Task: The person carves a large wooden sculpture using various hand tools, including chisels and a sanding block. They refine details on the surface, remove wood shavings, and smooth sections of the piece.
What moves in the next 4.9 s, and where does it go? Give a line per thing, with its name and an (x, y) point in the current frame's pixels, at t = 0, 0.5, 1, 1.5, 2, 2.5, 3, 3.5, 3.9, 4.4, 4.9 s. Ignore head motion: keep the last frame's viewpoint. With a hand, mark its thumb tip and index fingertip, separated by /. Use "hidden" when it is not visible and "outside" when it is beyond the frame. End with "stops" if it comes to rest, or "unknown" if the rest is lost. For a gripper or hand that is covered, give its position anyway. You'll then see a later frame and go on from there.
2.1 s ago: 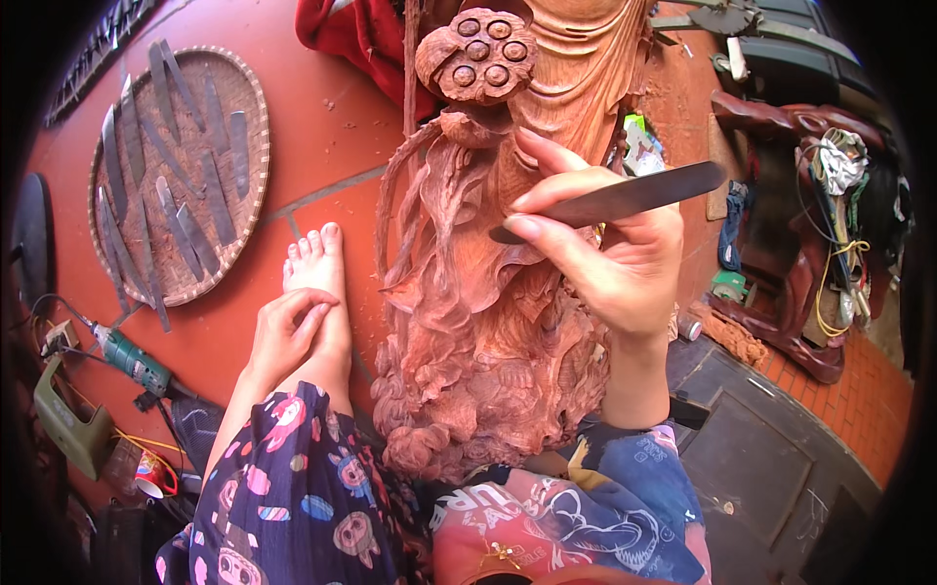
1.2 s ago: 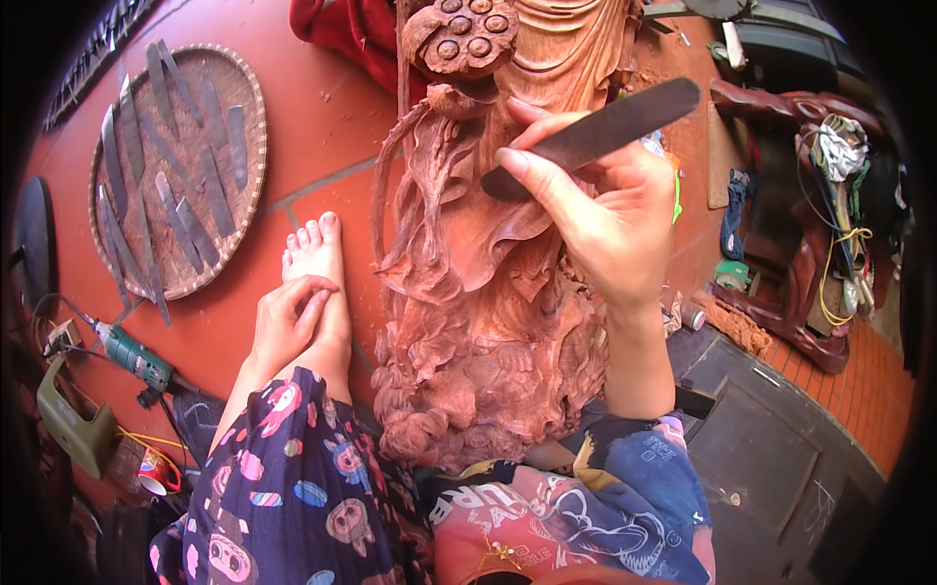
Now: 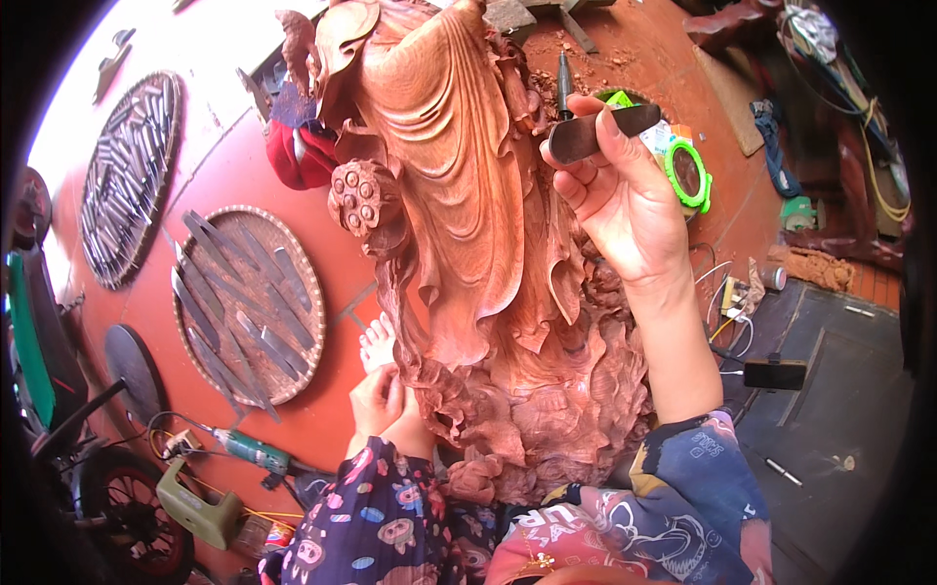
round-ended steel scraper blade: (603, 130) (596, 126) (574, 141) (547, 271) (226, 322) (249, 384) hidden hidden hidden hidden hidden
wide steel scraper with angled tip: (199, 284) (199, 284) (199, 284) (199, 284) (199, 284) (199, 284) (185, 290) (613, 91) (539, 126) (465, 138) (464, 168)
left hand: (397, 375)/(397, 370) (397, 342)/(396, 337) (389, 342)/(392, 336) (305, 367)/(321, 347) (254, 360)/(246, 353) (255, 363)/(246, 374) (204, 300)/(200, 312) (527, 205)/(497, 162) (470, 225)/(487, 114) (437, 165)/(459, 95) (434, 178)/(474, 118)
right hand: (619, 117)/(567, 99) (618, 103)/(572, 95) (612, 104)/(539, 116) (511, 309)/(500, 293) (490, 358)/(444, 278) (485, 332)/(441, 301) (480, 346)/(440, 318) outside/(566, 7) (486, 158)/(480, 154) (439, 162)/(440, 146) (432, 178)/(462, 178)

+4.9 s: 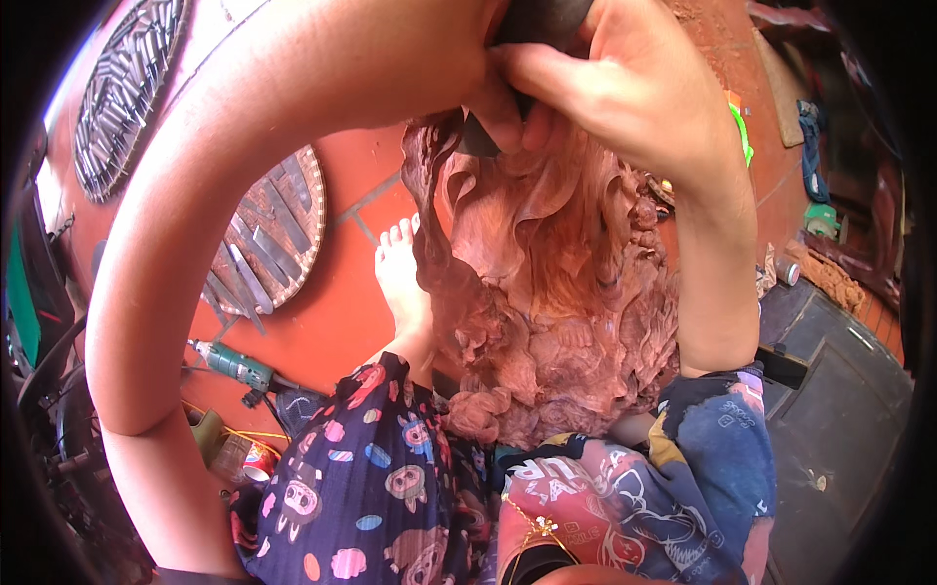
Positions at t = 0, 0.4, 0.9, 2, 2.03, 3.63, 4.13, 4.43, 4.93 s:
wide steel scraper with angled tip: (524, 51) (490, 78) (466, 64) (437, 81) (461, 97) hidden hidden (460, 99) (418, 61)
left hand: (491, 51)/outside (490, 75)/outside (520, 48)/outside (482, 78)/outside (496, 76)/outside (513, 104)/(536, 7) unknown
right hand: (497, 40)/(531, 53) outside (536, 14)/(521, 2) (473, 1)/(507, 17) (498, 3)/(532, 20) (511, 9)/(534, 8) unknown

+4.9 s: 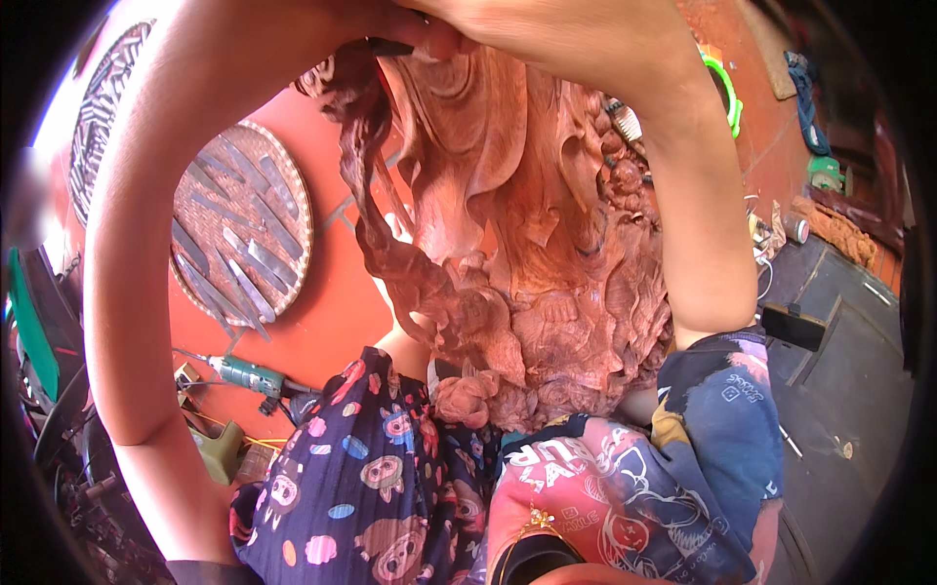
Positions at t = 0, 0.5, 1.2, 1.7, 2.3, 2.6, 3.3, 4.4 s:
wide steel scraper with angled tip: (391, 45) outside (169, 185) (194, 179) stops
wide steel scraper with curved pointed tip: (189, 247) hidden hidden (202, 216) (207, 163) (424, 121) (583, 189) (512, 186)
left hand: (451, 1)/outside (758, 14)/(680, 4) (191, 181)/(184, 185) (207, 207)/(195, 211) (162, 172)/(162, 153) (412, 121)/(396, 118) (602, 238)/(575, 212) (466, 216)/(459, 167)

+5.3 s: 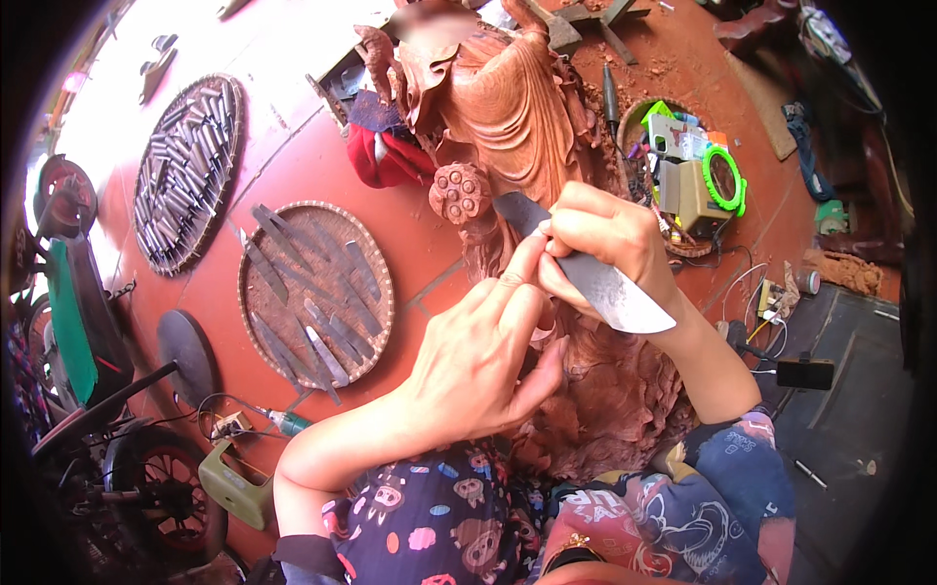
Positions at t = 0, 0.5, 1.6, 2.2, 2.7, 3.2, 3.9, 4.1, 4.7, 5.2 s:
wide steel scraper with curved pointed tip: (583, 265) (577, 266) (571, 271) (557, 283) (560, 275) (568, 248) (614, 290) (576, 267) (570, 249) (631, 303)
left hand: (548, 334)/(541, 272) (532, 331)/(528, 297) (524, 316)/(514, 253) (526, 316)/(511, 283) (520, 337)/(512, 269) (533, 351)/(539, 286) (513, 354)/(524, 253) (510, 323)/(509, 229) (506, 307)/(508, 220) (514, 344)/(548, 254)
right hand: (540, 252)/(566, 245) (539, 251)/(565, 247) (535, 263)/(554, 265) (532, 276)/(546, 272) (530, 267)/(547, 260) (523, 242)/(549, 236) (578, 272)/(596, 253) (539, 253)/(557, 237) (528, 249)/(546, 234) (576, 288)/(592, 282)

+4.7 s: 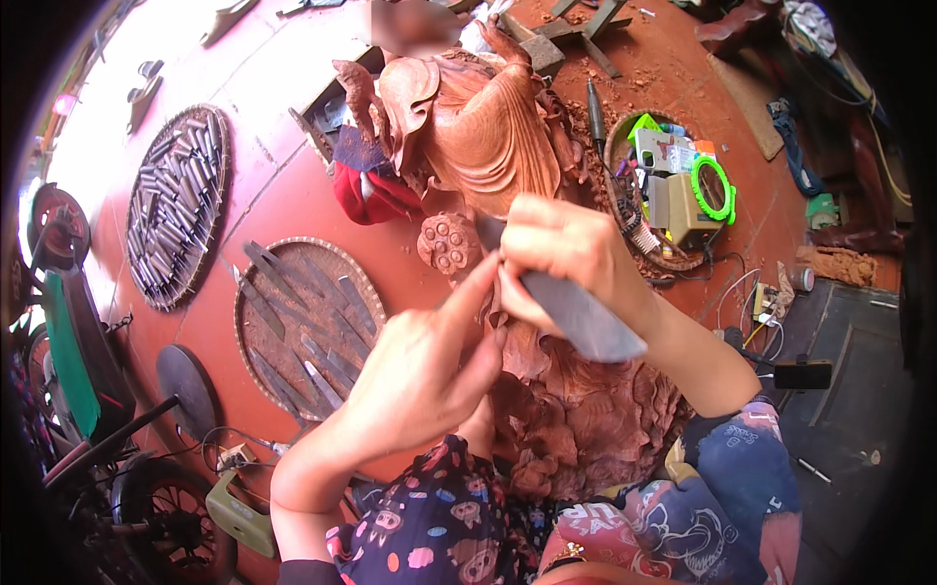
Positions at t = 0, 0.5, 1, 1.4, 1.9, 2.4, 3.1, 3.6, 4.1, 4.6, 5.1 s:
wide steel scraper with curved pointed tip: (559, 292) (632, 341) (594, 297) (563, 302) (553, 289) (560, 288) (582, 275) (576, 275) (609, 332) (569, 319) (655, 381)
left hand: (499, 352)/(498, 266) (508, 386)/(538, 300) (513, 336)/(523, 248) (518, 349)/(509, 258) (504, 327)/(500, 248) (516, 333)/(501, 241) (525, 337)/(504, 236) (526, 343)/(498, 239) (503, 391)/(520, 298) (499, 355)/(503, 289) (532, 357)/(564, 319)
right hand: (518, 295)/(535, 280) (566, 332)/(581, 328) (553, 282)/(576, 274) (526, 294)/(532, 278) (517, 282)/(540, 273) (527, 272)/(543, 266) (540, 265)/(556, 257) (529, 269)/(551, 260) (575, 311)/(591, 302) (523, 306)/(535, 291) (580, 383)/(604, 348)

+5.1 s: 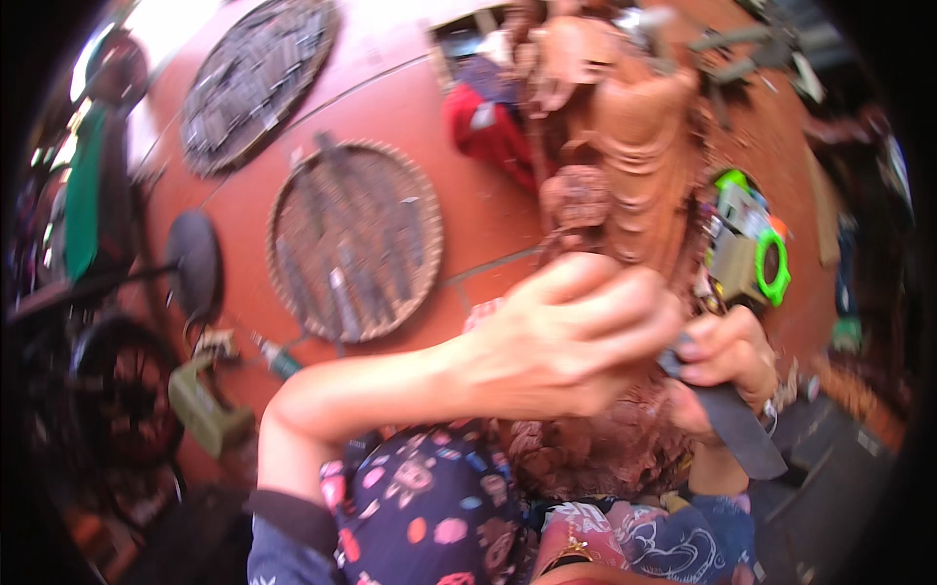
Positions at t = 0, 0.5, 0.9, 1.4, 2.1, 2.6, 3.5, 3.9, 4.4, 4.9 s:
round-ended steel scraper blade: hidden hidden hidden hidden (666, 295) (641, 254) (638, 280) (767, 350) (727, 387) (709, 357)
wide steel scraper with curved pointed tip: (717, 405) (276, 199) (294, 214) (297, 226) stops
left hand: (616, 341)/(666, 316) (294, 227)/(281, 228) (318, 259)/(299, 259) (336, 290)/(323, 291) (529, 310)/(540, 296) (528, 311)/(539, 293) (527, 316)/(540, 295) (448, 276)/(453, 262) (496, 361)/(496, 360) (503, 358)/(508, 356)
right hand: (649, 384)/(688, 358) (653, 326)/(670, 282) (649, 320)/(655, 304) (633, 323)/(640, 314) (644, 284)/(668, 275) (619, 237)/(640, 241) (615, 245)/(638, 251) (772, 330)/(777, 294) (698, 368)/(700, 354) (687, 332)/(684, 315)

